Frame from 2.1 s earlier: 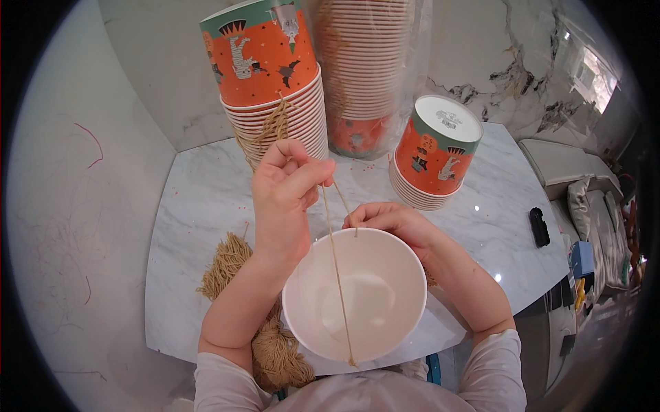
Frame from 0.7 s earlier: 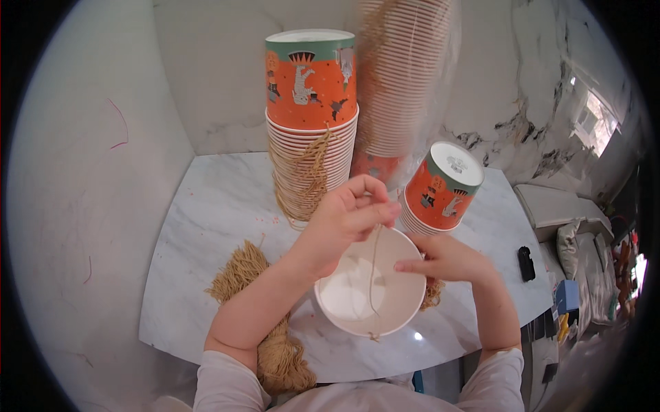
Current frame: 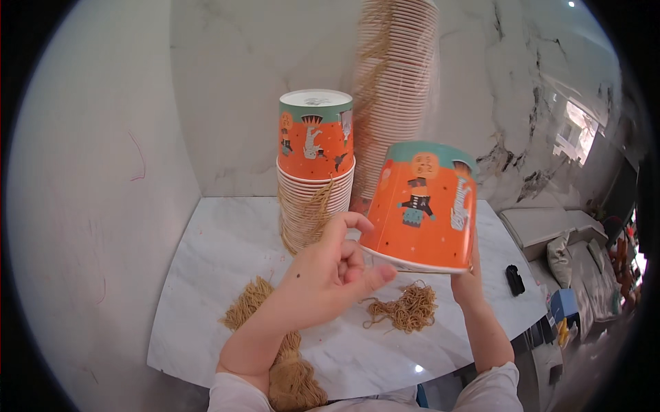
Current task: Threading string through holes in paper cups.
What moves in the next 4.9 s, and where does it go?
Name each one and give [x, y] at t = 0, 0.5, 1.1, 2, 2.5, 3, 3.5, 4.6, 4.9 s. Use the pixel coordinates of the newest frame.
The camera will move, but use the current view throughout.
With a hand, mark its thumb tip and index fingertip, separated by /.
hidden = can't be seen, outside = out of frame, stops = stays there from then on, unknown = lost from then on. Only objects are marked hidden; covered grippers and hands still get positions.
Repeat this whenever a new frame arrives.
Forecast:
orange Halloween paper cup: [421, 209] [398, 161] [291, 82] [314, 129] stops
left hand: [389, 272]/[365, 237] [365, 241]/[313, 174] [263, 189]/[239, 155] [307, 225]/[287, 173] [307, 226]/[285, 175] [305, 229]/[290, 175] [317, 245]/[296, 205] [350, 277]/[343, 238] [352, 279]/[344, 237]
right hand: [442, 249]/[454, 213] [417, 233]/[435, 159] [287, 107]/[336, 47] [303, 146]/[352, 111] [300, 151]/[356, 114] [375, 182]/[385, 148] [438, 215]/[445, 194] [441, 210]/[448, 202] [443, 206]/[449, 198]

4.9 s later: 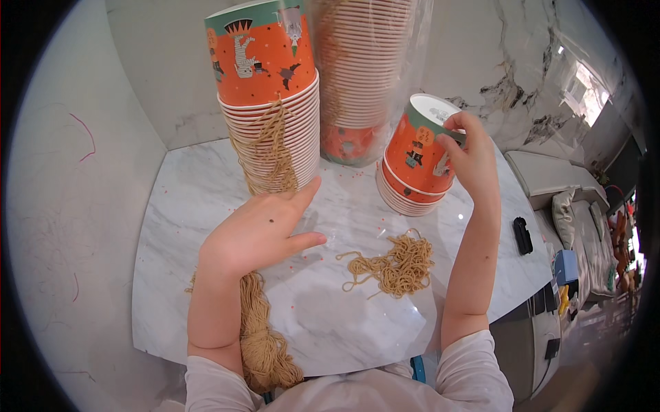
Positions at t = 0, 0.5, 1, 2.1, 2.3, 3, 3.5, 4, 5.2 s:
orange Halloween paper cup: [423, 147] [453, 101] [387, 126] [391, 155] [391, 153] [404, 124] [367, 129] [391, 132] [377, 145]
left hand: [321, 237]/[312, 180] [336, 210]/[327, 166] [338, 189]/[347, 169] [345, 227]/[349, 190] [347, 237]/[351, 203] [331, 211]/[335, 189] [353, 243]/[396, 208] [353, 236]/[375, 202] [315, 176]/[318, 141]
right hand: [443, 140]/[450, 130] [500, 120]/[516, 116] [461, 138]/[467, 130] [441, 154]/[446, 163] [434, 168]/[450, 173] [474, 142]/[464, 152] [458, 126]/[440, 151] [459, 127]/[457, 129] [421, 171]/[445, 167]

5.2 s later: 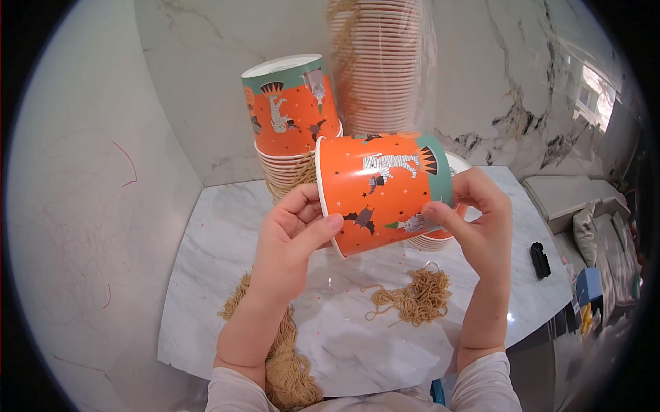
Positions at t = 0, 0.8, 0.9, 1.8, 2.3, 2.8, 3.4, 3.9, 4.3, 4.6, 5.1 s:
orange Halloween paper cup: [384, 192] [389, 204] [388, 206] [379, 214] [384, 212] [379, 218] [375, 221] [369, 227] [370, 221] stops
left hand: [338, 217]/[340, 188] [353, 239]/[351, 204] [354, 240]/[352, 204] [339, 228]/[350, 205] [344, 224]/[355, 207] [346, 217]/[361, 210] [349, 224]/[356, 207] [351, 225]/[353, 226] [352, 214]/[363, 206] [348, 225]/[362, 221] [346, 220]/[313, 219]
right hand: [426, 209]/[447, 204] [377, 263]/[373, 230] [377, 262]/[371, 230] [374, 252]/[363, 227] [382, 249]/[372, 222] [377, 244]/[371, 217] [375, 246]/[375, 218] [374, 248]/[376, 215] [369, 248]/[380, 213] [367, 244]/[373, 203] [369, 242]/[374, 194]

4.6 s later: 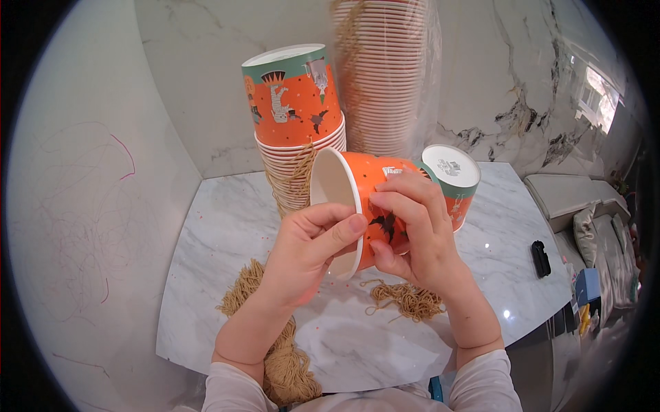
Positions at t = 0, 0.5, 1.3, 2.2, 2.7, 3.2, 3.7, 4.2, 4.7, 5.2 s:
orange Halloween paper cup: [371, 210] [376, 211] [357, 235] [337, 235] [334, 240] stops
piece of tan string: hidden hidden hidden hidden hidden [429, 279] [478, 256] [435, 269] [454, 253] [435, 268]
left hand: [352, 219]/[366, 214] [350, 213]/[315, 212] [365, 257]/[370, 228] [371, 274]/[385, 226] [385, 267]/[395, 222] [416, 294]/[423, 262] [413, 313]/[409, 315] [430, 297]/[432, 264] [423, 285]/[430, 283] [390, 309]/[398, 306]
right hand: [370, 238]/[378, 197] [372, 236]/[379, 187] [375, 266]/[377, 199] [399, 257]/[405, 245] [393, 290]/[395, 285] [418, 283]/[418, 279] [519, 224]/[510, 225] [437, 271]/[435, 268] [481, 229]/[472, 232] [481, 232]/[484, 224]

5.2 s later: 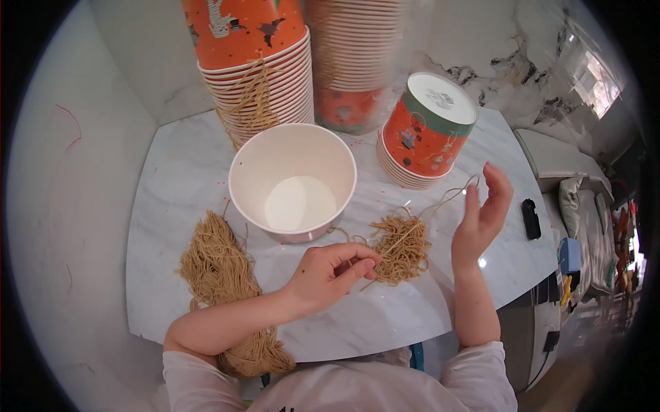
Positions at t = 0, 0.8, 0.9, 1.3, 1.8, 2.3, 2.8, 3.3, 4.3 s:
orange Halloween paper cup: [293, 183] [293, 183] [293, 183] [293, 183] [293, 183] [293, 183] [293, 183] [293, 183] [375, 193]
piece of tan string: [423, 219] [361, 257] [362, 259] [362, 257] [365, 255] [361, 258] [357, 260] [377, 241] [404, 233]
left hand: [367, 266]/[376, 262] [362, 260]/[355, 265] [358, 257]/[353, 265] [355, 252]/[355, 259] [356, 256]/[355, 252] [355, 255]/[351, 256] [354, 257]/[347, 258] [377, 249]/[384, 220] [376, 253]/[374, 210]
right hand: [479, 182]/[483, 172] [368, 268]/[365, 252] [368, 268]/[365, 256] [368, 261]/[369, 254] [372, 258]/[373, 256] [366, 266]/[364, 256] [367, 269]/[366, 259] [381, 248]/[387, 240] [404, 237]/[416, 229]

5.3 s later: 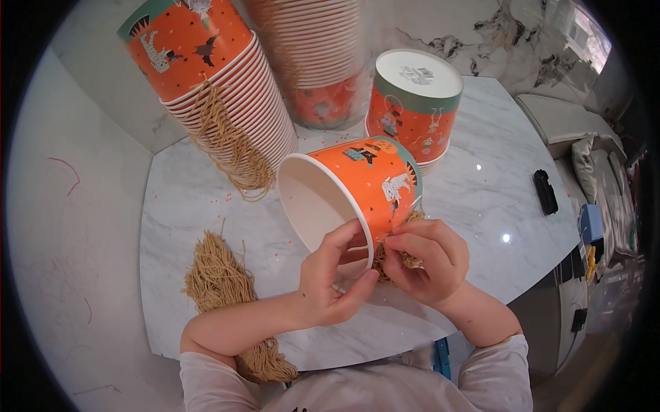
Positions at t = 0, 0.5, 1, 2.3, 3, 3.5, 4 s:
orange Halloween paper cup: [351, 201] [347, 204] [341, 210] [348, 334] [334, 330] [330, 311] [330, 303]
piece of tan string: [383, 241] [377, 244] [375, 240] [325, 244] [282, 222] [293, 219] [291, 205]
left hand: [372, 270]/[358, 218] [359, 255]/[365, 234] [349, 249]/[348, 243] [321, 218]/[326, 214] [260, 191]/[268, 211] [286, 207]/[277, 201] [280, 215]/[271, 202]
right hand: [387, 249]/[392, 238] [383, 257]/[384, 242] [387, 244]/[382, 227] [335, 249]/[328, 233] [310, 247]/[306, 238] [315, 221]/[311, 214] [311, 209]/[316, 200]

